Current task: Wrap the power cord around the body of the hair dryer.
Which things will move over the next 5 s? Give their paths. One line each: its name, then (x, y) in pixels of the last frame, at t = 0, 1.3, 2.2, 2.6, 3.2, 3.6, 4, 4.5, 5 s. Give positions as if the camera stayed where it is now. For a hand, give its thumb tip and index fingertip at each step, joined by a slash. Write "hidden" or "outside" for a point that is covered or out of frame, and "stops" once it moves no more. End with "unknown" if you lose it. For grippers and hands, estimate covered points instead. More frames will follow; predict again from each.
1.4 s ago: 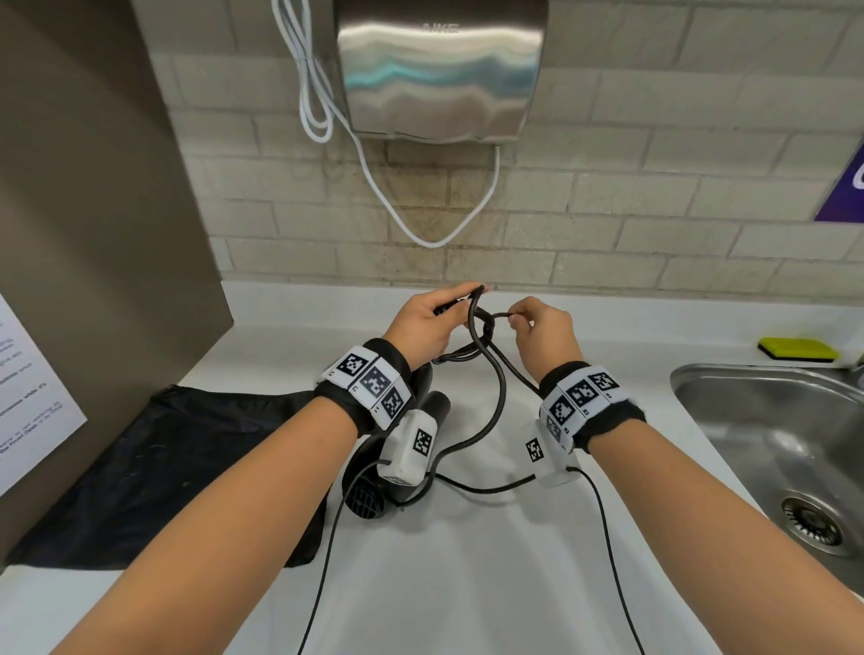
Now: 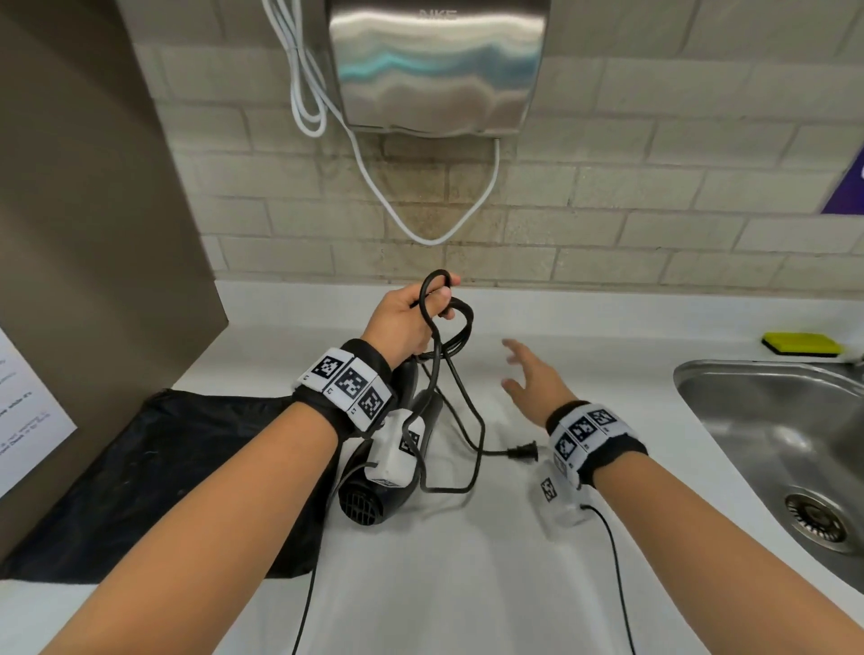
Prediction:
black power cord with plug: (450, 344) (458, 338) (457, 338) (456, 334) (471, 337) (474, 335) (467, 336) (468, 339) (475, 346)
left hand: (445, 288)/(460, 282) (438, 289)/(463, 287) (442, 291)/(466, 283) (429, 284)/(451, 285) (458, 291)/(474, 290) (451, 292)/(468, 296) (450, 290)/(459, 302) (468, 296)/(465, 309) (475, 321)/(478, 315)
right hand: (505, 380)/(501, 343) (573, 374)/(569, 373) (556, 354)/(549, 349) (610, 374)/(610, 380) (486, 350)/(473, 359) (532, 359)/(509, 342) (470, 301)/(471, 303) (454, 323)/(469, 304) (477, 352)/(479, 359)

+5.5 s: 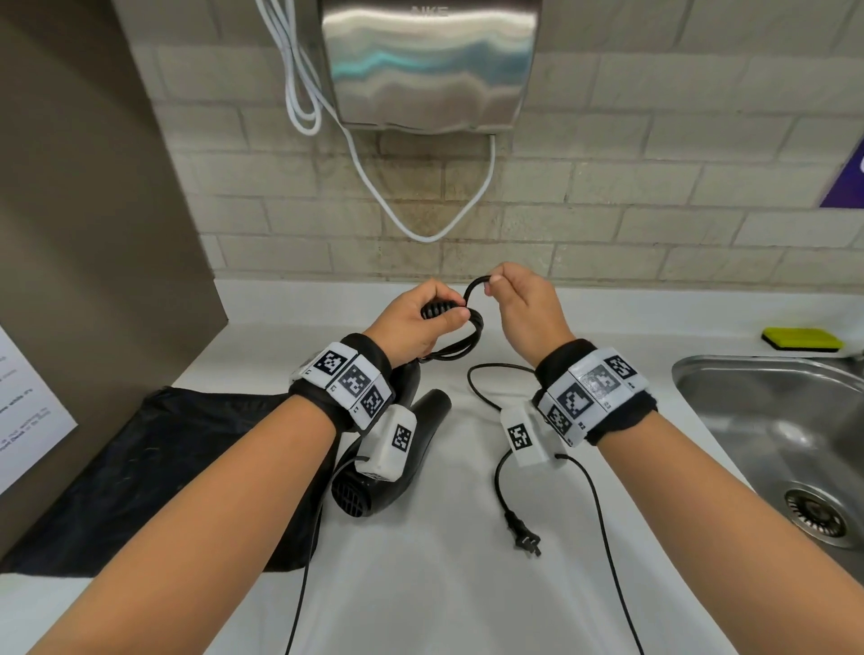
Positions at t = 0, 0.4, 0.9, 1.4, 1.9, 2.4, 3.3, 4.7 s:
black power cord with plug: (464, 332) (469, 330) (478, 333) (496, 343) (493, 327) (478, 326) (457, 327) (458, 329)
left hand: (462, 310)/(461, 306) (457, 296)/(468, 296) (456, 297)/(467, 294) (475, 307)/(486, 306) (464, 292)/(483, 301) (450, 293)/(469, 291) (420, 275)/(438, 269) (430, 280)/(451, 276)
right hand: (494, 275)/(485, 294) (487, 285)/(473, 297) (503, 380)/(516, 391) (514, 510)/(533, 508) (484, 339)/(494, 331) (465, 326)/(461, 310) (505, 374)/(483, 348) (529, 336)/(516, 343)

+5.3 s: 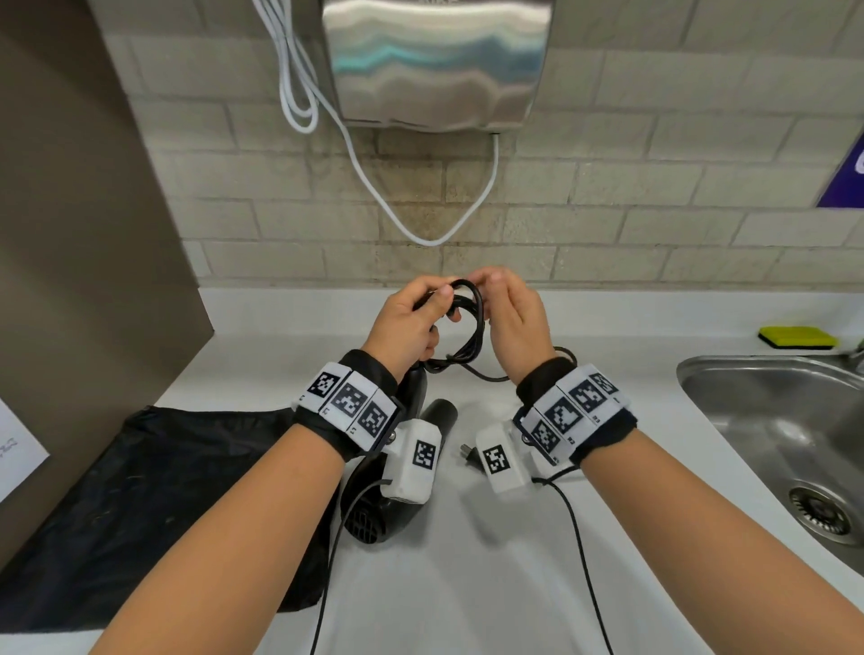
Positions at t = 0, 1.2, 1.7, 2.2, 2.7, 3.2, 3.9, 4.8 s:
black power cord with plug: (464, 330) (472, 344) (477, 338) (476, 329) (484, 329) (495, 333) (496, 340) (488, 364)
left hand: (446, 285)/(461, 287) (470, 310)/(481, 309) (468, 309)/(475, 311) (460, 304)/(470, 293) (466, 302)/(471, 300) (478, 308)/(485, 303) (490, 313)/(501, 303) (480, 334)/(494, 327)
right hand: (487, 272)/(465, 283) (467, 334)/(460, 334) (501, 283)/(503, 301) (513, 305)/(495, 312) (507, 361)/(515, 370) (507, 474)/(504, 466) (513, 339)/(516, 322) (516, 323)/(473, 313)

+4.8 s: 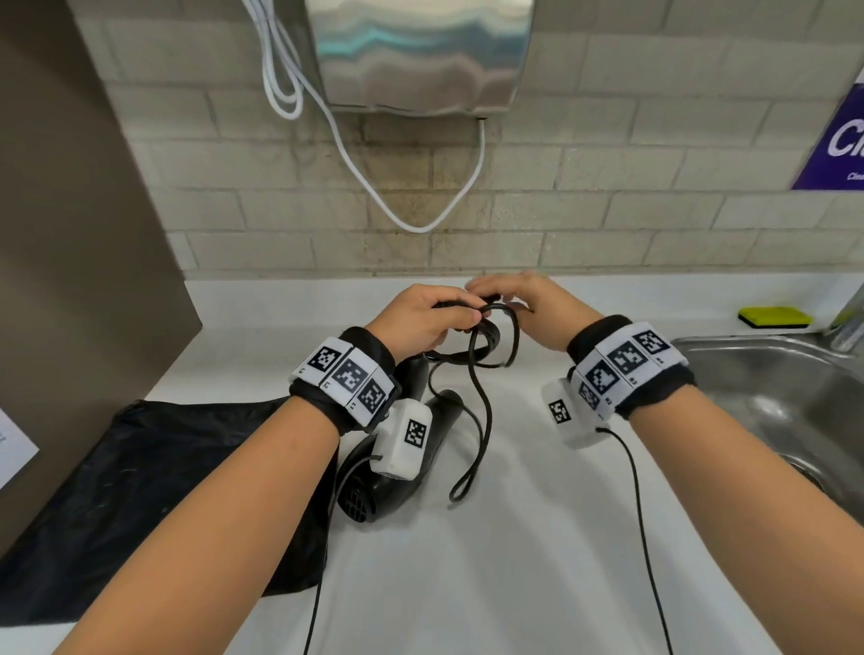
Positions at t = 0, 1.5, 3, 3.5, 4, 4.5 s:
black power cord with plug: (479, 346) (470, 314) (465, 328) (458, 330) (485, 337) (475, 334)
left hand: (471, 316)/(485, 308) (448, 284)/(463, 275) (449, 283)/(460, 267) (431, 282)/(442, 266) (467, 304)/(484, 284) (454, 294)/(471, 262)
right hand: (506, 305)/(464, 297) (460, 323)/(473, 329) (458, 346)/(450, 341) (472, 358)/(464, 369) (470, 330)/(459, 307) (517, 326)/(513, 339)

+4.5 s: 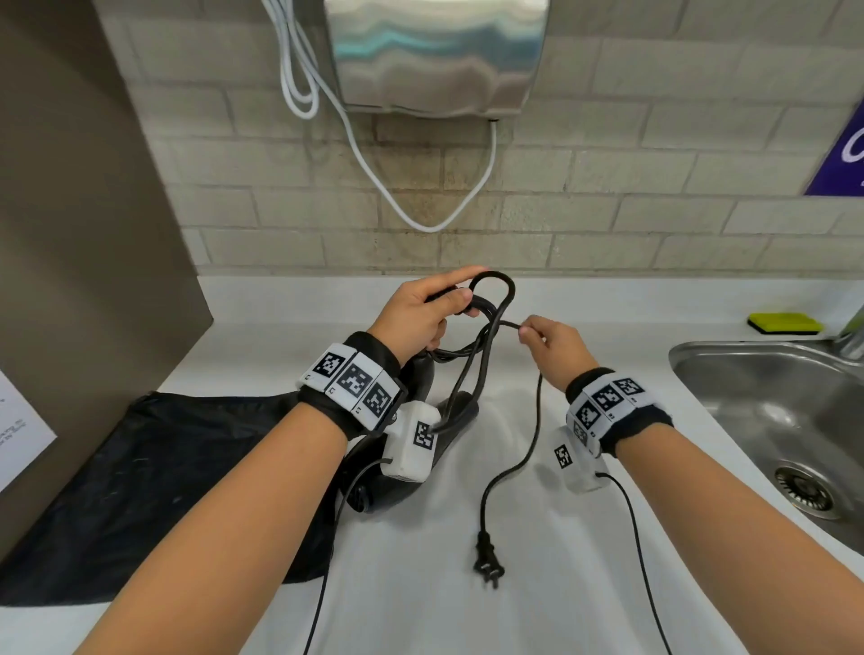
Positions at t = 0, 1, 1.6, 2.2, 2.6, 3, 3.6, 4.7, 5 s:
black power cord with plug: (483, 332) (466, 326) (474, 329) (473, 333) (475, 328) (480, 325) (501, 332) (474, 309) (481, 302)
left hand: (464, 292)/(481, 261) (444, 285)/(463, 274) (464, 283)/(476, 275) (471, 302)/(477, 295) (459, 297)/(467, 293) (471, 298)/(483, 288) (460, 293)/(469, 278) (449, 284)/(456, 269) (467, 292)/(476, 275)
right hand: (525, 326)/(520, 339) (512, 349)/(497, 355) (482, 297)/(478, 293) (448, 329)/(452, 304) (500, 290)/(492, 303) (496, 274)/(487, 282) (481, 496)/(488, 485) (476, 337)/(482, 345) (477, 311)/(482, 302)

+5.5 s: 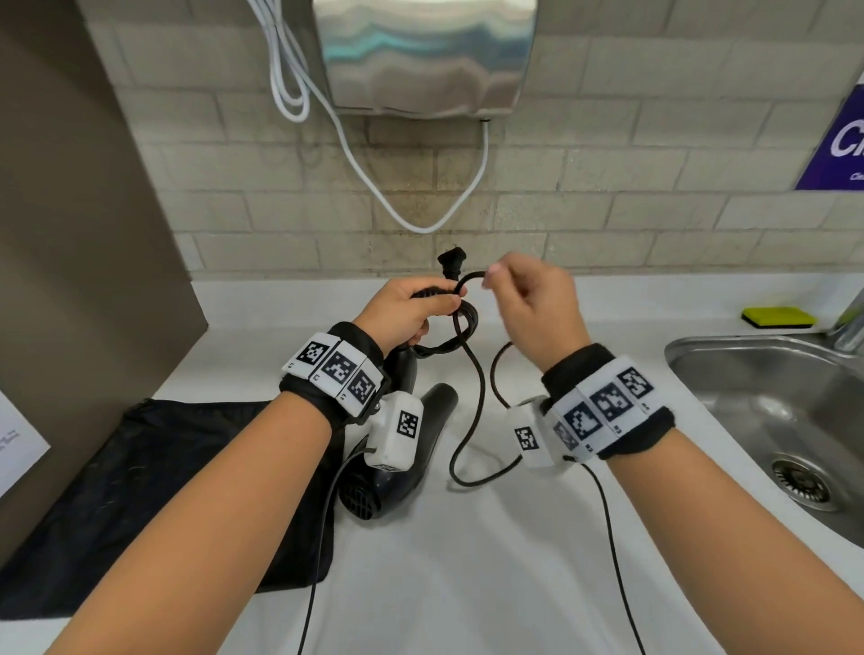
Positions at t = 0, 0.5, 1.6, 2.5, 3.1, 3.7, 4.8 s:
black power cord with plug: (462, 327) (475, 343) (476, 316) (462, 317) (463, 315) (459, 326) (464, 332)
left hand: (454, 300)/(465, 288) (467, 307)/(478, 296) (446, 284)/(463, 283) (437, 277)/(455, 280) (439, 276)/(448, 267) (447, 274)/(460, 281) (455, 296)/(460, 288)
right hand: (490, 261)/(487, 290) (493, 308)/(461, 291) (441, 364)/(431, 351) (505, 356)/(498, 354) (523, 268)/(493, 261) (469, 287)/(465, 268) (493, 298)/(497, 316)

